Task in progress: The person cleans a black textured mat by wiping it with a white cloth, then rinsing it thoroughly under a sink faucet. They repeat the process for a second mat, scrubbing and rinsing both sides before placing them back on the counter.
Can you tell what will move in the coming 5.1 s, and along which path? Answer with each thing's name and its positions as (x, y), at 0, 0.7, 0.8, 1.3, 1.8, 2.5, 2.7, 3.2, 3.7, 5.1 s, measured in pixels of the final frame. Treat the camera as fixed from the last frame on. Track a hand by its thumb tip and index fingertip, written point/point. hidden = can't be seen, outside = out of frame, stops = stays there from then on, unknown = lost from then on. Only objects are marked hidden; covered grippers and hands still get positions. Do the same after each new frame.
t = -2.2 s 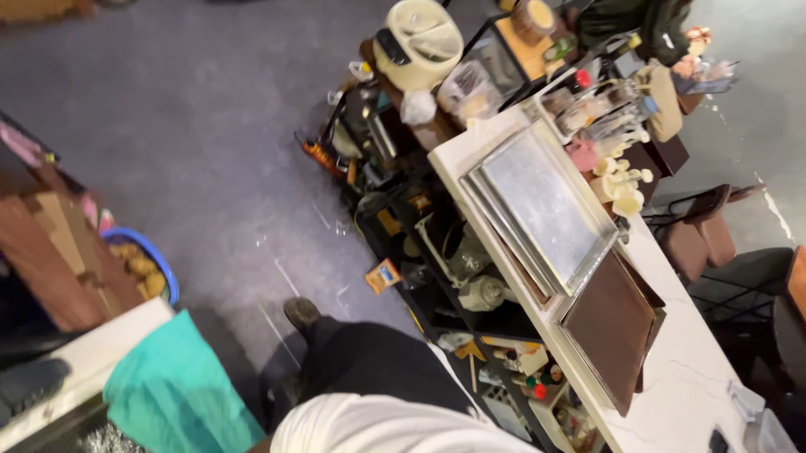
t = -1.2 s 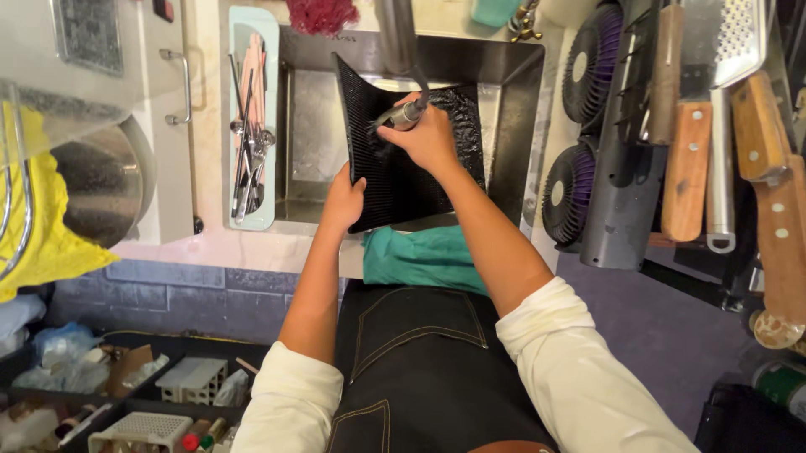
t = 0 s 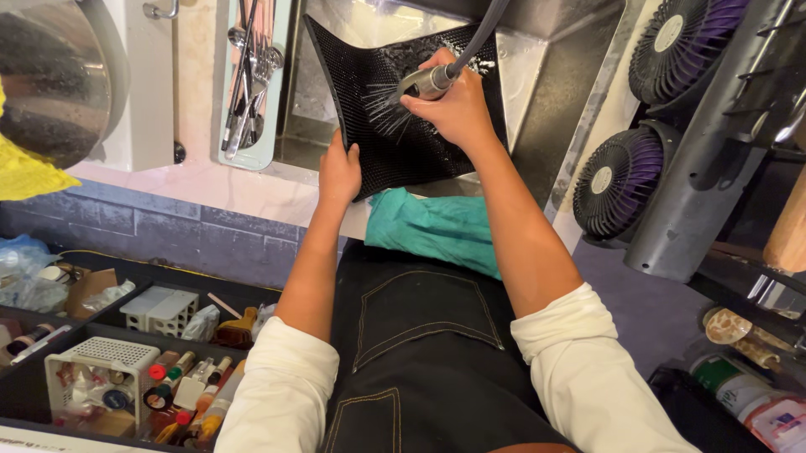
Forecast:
black textured rubber mat: (397, 120) (400, 122) (399, 122) (398, 121) (398, 119) (397, 117) (398, 117) (402, 121) (402, 118) (412, 104)
steel pull-out faucet sprayer: (426, 84) (428, 90) (428, 90) (430, 88) (430, 86) (430, 87) (431, 87) (417, 89) (387, 84) (460, 45)
left hand: (354, 145)/(347, 125) (356, 146)/(351, 129) (357, 147)/(349, 129) (357, 146)/(349, 129) (355, 144)/(349, 126) (356, 144)/(348, 126) (357, 144)/(349, 126) (358, 144)/(350, 126) (357, 141)/(336, 102) (367, 122)/(356, 73)
right hand: (404, 99)/(427, 75) (407, 106)/(427, 83) (407, 106)/(426, 84) (407, 104)/(428, 81) (408, 103)/(427, 82) (409, 103)/(429, 82) (409, 105)/(428, 82) (398, 102)/(415, 76) (368, 106)/(381, 73) (438, 64)/(454, 37)

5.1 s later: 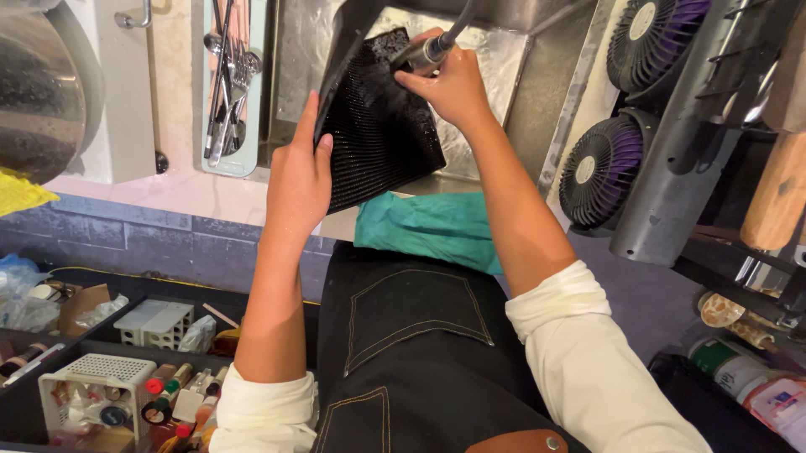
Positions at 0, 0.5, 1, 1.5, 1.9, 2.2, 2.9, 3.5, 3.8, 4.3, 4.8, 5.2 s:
black textured rubber mat: (371, 120) (370, 118) (364, 116) (361, 116) (357, 113) (354, 115) (375, 101) (365, 106) (354, 114) (349, 112) (348, 112) (363, 111)
steel pull-out faucet sprayer: (421, 57) (414, 54) (421, 71) (403, 100) (392, 119) (412, 119) (416, 76) (363, 56) (374, 42) (384, 50) (385, 78) (410, 18)
left hand: (326, 141)/(311, 92) (328, 139)/(312, 88) (326, 138)/(304, 87) (327, 141)/(307, 90) (326, 141)/(305, 93) (329, 144)/(310, 97) (392, 166)/(391, 136) (385, 171)/(386, 140) (338, 161)/(327, 127) (329, 162)/(309, 129) (332, 164)/(316, 135) (355, 139)/(340, 110)
right hand: (400, 77)/(415, 49) (394, 74)/(409, 48) (402, 94)/(414, 66) (382, 122)/(390, 95) (373, 141)/(383, 118) (397, 137)/(414, 121) (404, 95)/(419, 74) (360, 68)/(374, 39) (373, 52)/(389, 21) (381, 67)/(392, 41) (386, 106)/(396, 80) (389, 88)/(380, 24)

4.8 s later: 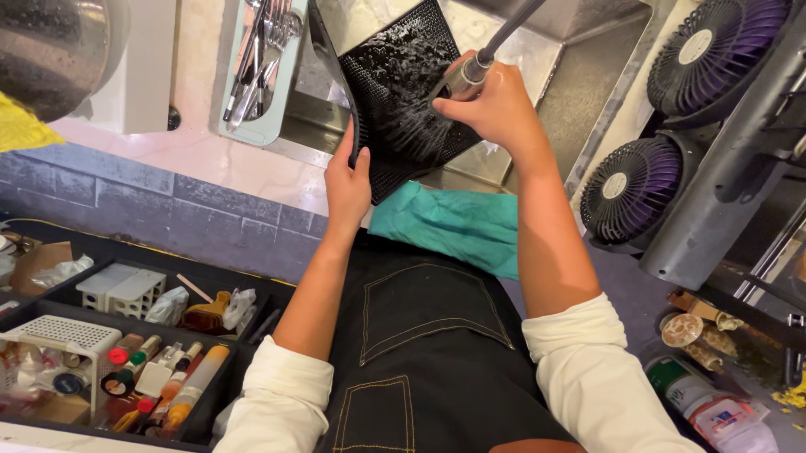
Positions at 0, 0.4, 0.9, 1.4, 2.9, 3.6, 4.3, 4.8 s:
black textured rubber mat: (393, 101) (414, 104) (443, 85) (435, 61) (468, 89) (426, 158) (398, 91) (454, 117)
steel pull-out faucet sprayer: (463, 79) outside stops
left hand: (365, 150)/(354, 117) (399, 130)/(388, 97) (448, 93)/(441, 44) (424, 79)/(407, 20) (323, 125)/(309, 65) (311, 134)/(311, 88) (379, 76)/outside (402, 103)/(389, 18)
right hand: (439, 104)/(454, 81) (446, 87)/(455, 22) outside (511, 32)/(489, 17) (613, 116)/(614, 99) (544, 115)/(529, 111) (474, 136)/(466, 150) (495, 116)/(468, 123)

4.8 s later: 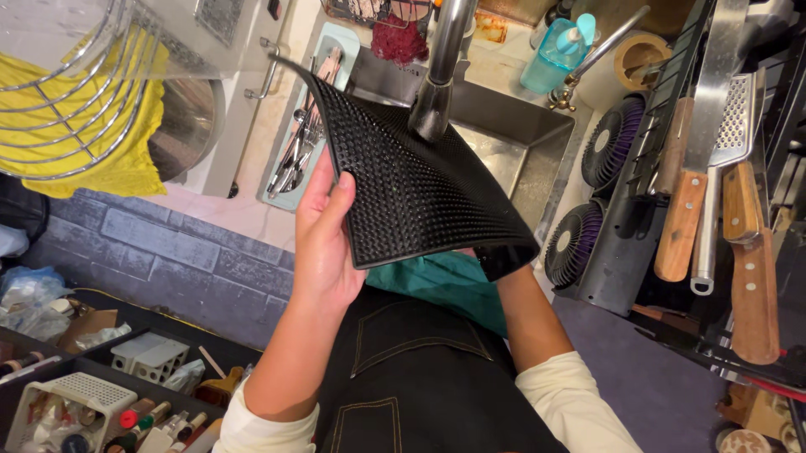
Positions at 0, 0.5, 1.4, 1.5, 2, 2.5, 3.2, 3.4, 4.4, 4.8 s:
black textured rubber mat: (416, 189) (247, 274) outside outside outside outside outside outside outside outside
black textured rubber mat: hidden hidden (22, 101) (22, 101) (22, 101) (22, 101) (22, 101) (22, 101) (22, 101) (79, 68)
left hand: (350, 175)/(347, 130) (338, 222)/(324, 185) (185, 376)/(180, 334) (149, 409)/(152, 366) outside outside outside outside outside outside
right hand: (463, 189)/(443, 196) (398, 197)/(374, 195) (443, 257)/(451, 253) (408, 277)/(418, 275) (157, 345)/(164, 340) (20, 214)/(28, 208) outside (90, 24)/(120, 24) (73, 117)/(105, 108) (141, 130)/(166, 135)

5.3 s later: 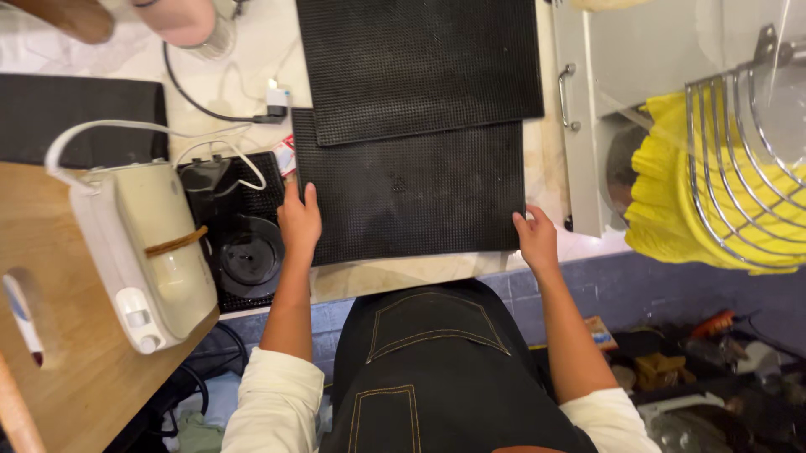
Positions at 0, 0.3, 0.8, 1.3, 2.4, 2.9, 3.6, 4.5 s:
black textured rubber mat: (413, 186) (413, 187) (479, 245) (634, 269) outside outside outside outside
left hand: (311, 183)/(298, 178) (308, 191)/(302, 184) (390, 269)/(383, 256) (543, 282)/(539, 269) outside (736, 102)/(723, 99) outside (788, 95)/(770, 94)
right hand: (516, 215)/(522, 209) (529, 219)/(528, 207) (567, 276)/(567, 262) (694, 322)/(695, 307) outside outside outside outside

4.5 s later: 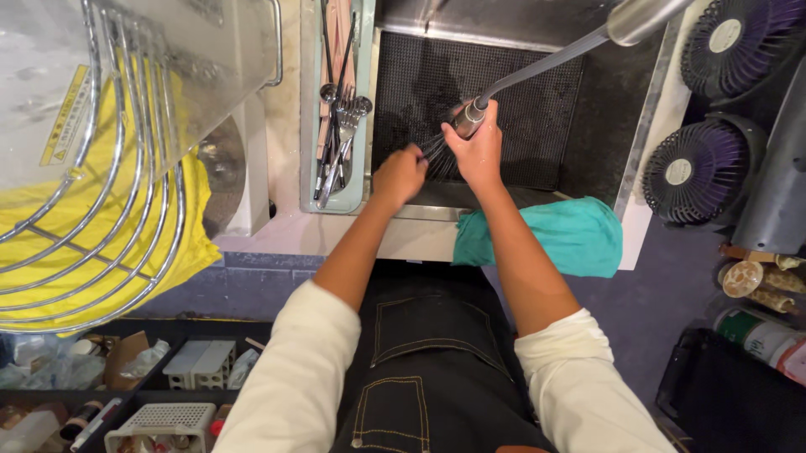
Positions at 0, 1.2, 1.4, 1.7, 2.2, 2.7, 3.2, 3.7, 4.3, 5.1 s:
steel pull-out faucet sprayer: (467, 121) (472, 101) (471, 112) (474, 113) (477, 109) (471, 106) (471, 104) (475, 101) (498, 98) (498, 99)
left hand: (424, 165)/(416, 158) (435, 174)/(429, 161) (433, 169)/(421, 168) (430, 170)/(417, 173) (429, 172)/(417, 172) (427, 174)/(417, 170) (425, 173)/(416, 171) (425, 172)/(415, 170) (425, 171)/(415, 172) (413, 173)/(404, 175)
right hand: (441, 126)/(467, 110) (447, 108)/(474, 88) (448, 122)/(472, 101) (452, 120)/(478, 97) (453, 117)/(482, 94) (448, 114)/(476, 92) (447, 111)/(477, 88) (452, 107)/(481, 83) (477, 99)/(508, 81) (478, 101)/(509, 82)

